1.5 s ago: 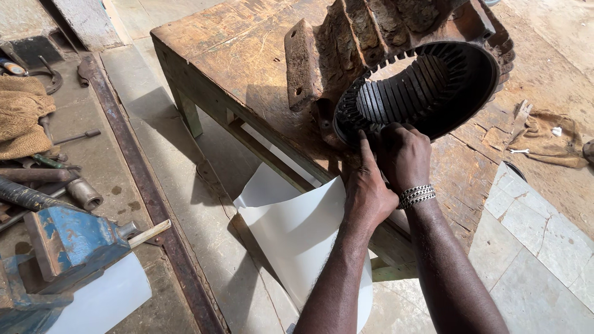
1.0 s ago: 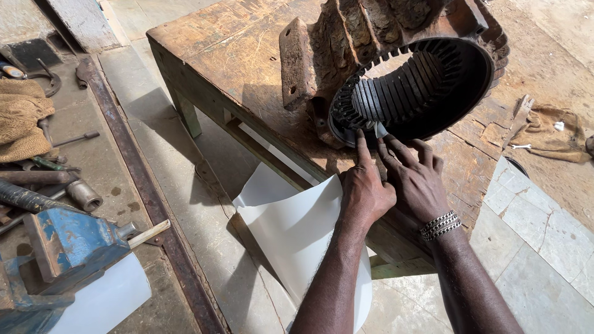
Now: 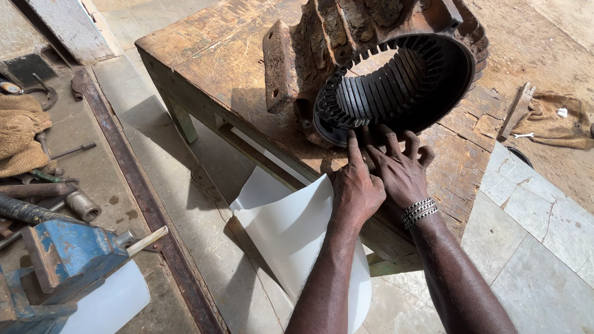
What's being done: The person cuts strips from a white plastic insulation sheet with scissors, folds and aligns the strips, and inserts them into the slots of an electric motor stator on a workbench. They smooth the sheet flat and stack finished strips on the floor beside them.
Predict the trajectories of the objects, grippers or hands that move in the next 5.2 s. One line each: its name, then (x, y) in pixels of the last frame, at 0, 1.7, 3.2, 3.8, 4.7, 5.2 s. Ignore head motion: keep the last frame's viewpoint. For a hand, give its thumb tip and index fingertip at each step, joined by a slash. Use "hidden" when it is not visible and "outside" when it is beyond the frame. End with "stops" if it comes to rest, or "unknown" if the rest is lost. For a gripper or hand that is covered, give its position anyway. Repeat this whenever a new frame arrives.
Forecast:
left hand: (371, 177)/(345, 130) outside outside outside outside outside
right hand: (374, 167)/(369, 147) (348, 167)/(347, 154) outside outside outside outside

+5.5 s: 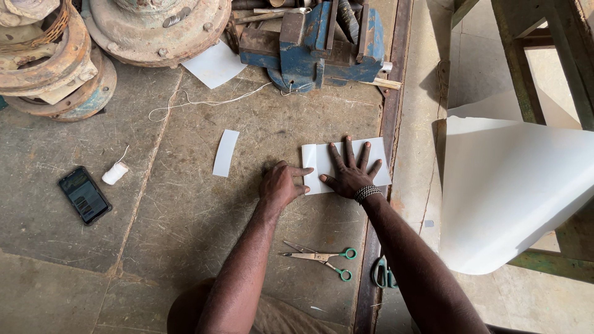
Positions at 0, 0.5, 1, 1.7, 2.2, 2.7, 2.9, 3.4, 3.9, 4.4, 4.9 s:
left hand: (308, 193)/(310, 172) (308, 193)/(310, 172) (310, 192)/(312, 169) (305, 188)/(261, 148) (304, 180)/(260, 137) (303, 173)/(260, 130) (301, 169)/(259, 125) (303, 161)/(259, 116) (302, 159)/(258, 115) (301, 156)/(255, 113) (295, 144)/(252, 105)
right hand: (318, 180)/(331, 144) (317, 195)/(330, 146) stops

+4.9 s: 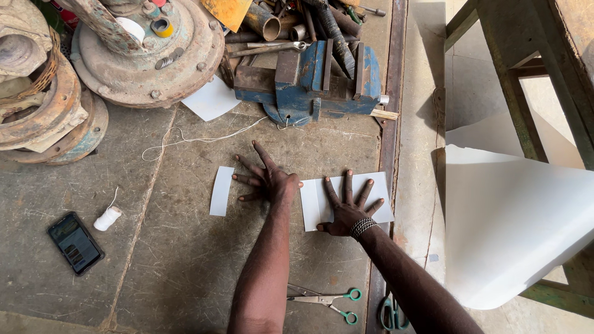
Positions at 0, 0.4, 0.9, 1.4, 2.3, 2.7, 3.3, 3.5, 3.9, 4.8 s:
white rectangular insulation sheet: (345, 201) (346, 200) (344, 202) (344, 201) (328, 208) (326, 199) (328, 183) (319, 179) (344, 190) (346, 196)
slim scissors with small green ring handles: (326, 300) (326, 300) (326, 300) (326, 300) (326, 300) (330, 305) (345, 307) (345, 291) (343, 270) (342, 271)
left hand: (295, 179)/(250, 142) (302, 182)/(266, 137) (301, 201)/(282, 148) (308, 235)/(288, 178) (296, 223)/(298, 204) (301, 223)/(291, 197) (295, 225)/(280, 186) (291, 219)/(275, 182) (308, 229)/(297, 192) (314, 231)/(303, 194)
right hand: (316, 234)/(325, 181) (315, 232)/(325, 179) (314, 233)/(325, 180) (314, 232)/(325, 178) (330, 258)/(332, 229) (352, 328)/(348, 307) (370, 324)/(369, 319) outside/(348, 313) (351, 314)/(346, 293) (347, 311)/(346, 292)

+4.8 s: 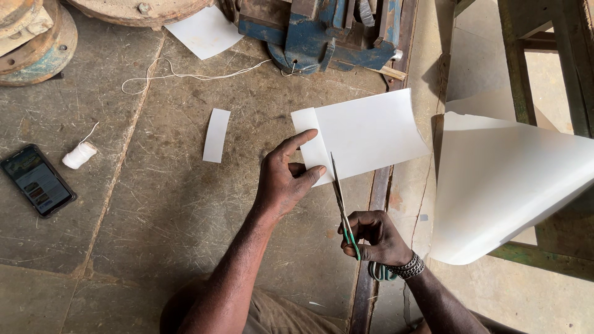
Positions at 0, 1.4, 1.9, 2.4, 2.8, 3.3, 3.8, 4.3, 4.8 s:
white rectangular insulation sheet: (359, 135) (336, 153) (333, 157) (333, 157) (333, 157) (333, 156) (335, 157) (335, 157) (353, 156)
slim scissors with small green ring handles: (343, 213) (304, 241) stops
long white string: (187, 76) (187, 76) (187, 76) (239, 74) (248, 110) (258, 154) (243, 186) (275, 201) (283, 217)
left hand: (322, 170)/(313, 132) (305, 170)/(291, 126) (258, 114)/(247, 98) (239, 85)/(229, 75) unknown
right hand: (344, 252)/(343, 235) (330, 206)/(328, 201) (320, 164)/(322, 145) (319, 165)/(322, 144) (319, 164)/(321, 145) (317, 164)/(315, 145) (316, 164)/(311, 145) (315, 164)/(311, 142) (325, 157)/(330, 142)

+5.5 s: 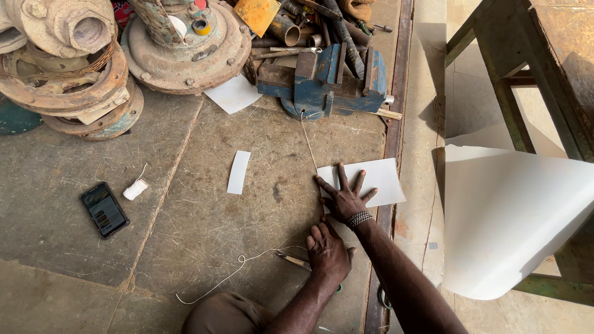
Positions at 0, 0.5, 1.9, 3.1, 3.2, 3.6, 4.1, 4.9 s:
white rectangular insulation sheet: (360, 184) (362, 184) (360, 183) (350, 193) (351, 193) (355, 191) stops
long white string: (306, 248) (291, 246) (227, 157) (227, 141) stops
left hand: (354, 251)/(323, 221) (331, 236)/(315, 223) (230, 140)/(219, 137) (313, 204)/(306, 185) (312, 204)/(308, 189) (322, 207)/(323, 189) (327, 214)/(330, 197) (328, 214)/(329, 197)
right hand: (317, 201)/(315, 175) (323, 213)/(319, 174) (324, 215)/(318, 166) (316, 224)/(325, 181) (323, 214)/(325, 183) (329, 212)/(328, 183) (338, 204)/(338, 180) (335, 210)/(339, 172)

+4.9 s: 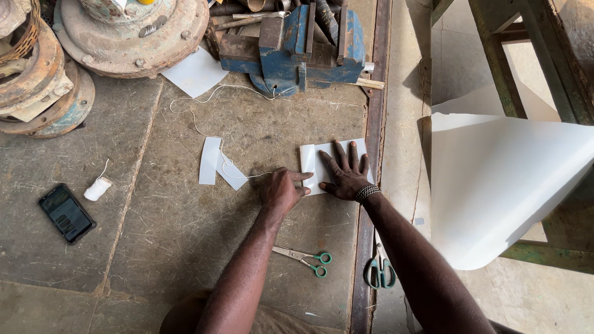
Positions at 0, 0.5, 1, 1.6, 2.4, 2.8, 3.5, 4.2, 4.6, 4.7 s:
left hand: (310, 194)/(310, 177) (309, 194)/(310, 177) (310, 194)/(311, 176) (308, 195)/(275, 157) (305, 183)/(259, 141) (302, 176)/(257, 131) (302, 155)/(250, 115) (298, 145)/(257, 102) (300, 156)/(282, 103) (299, 162)/(281, 109)

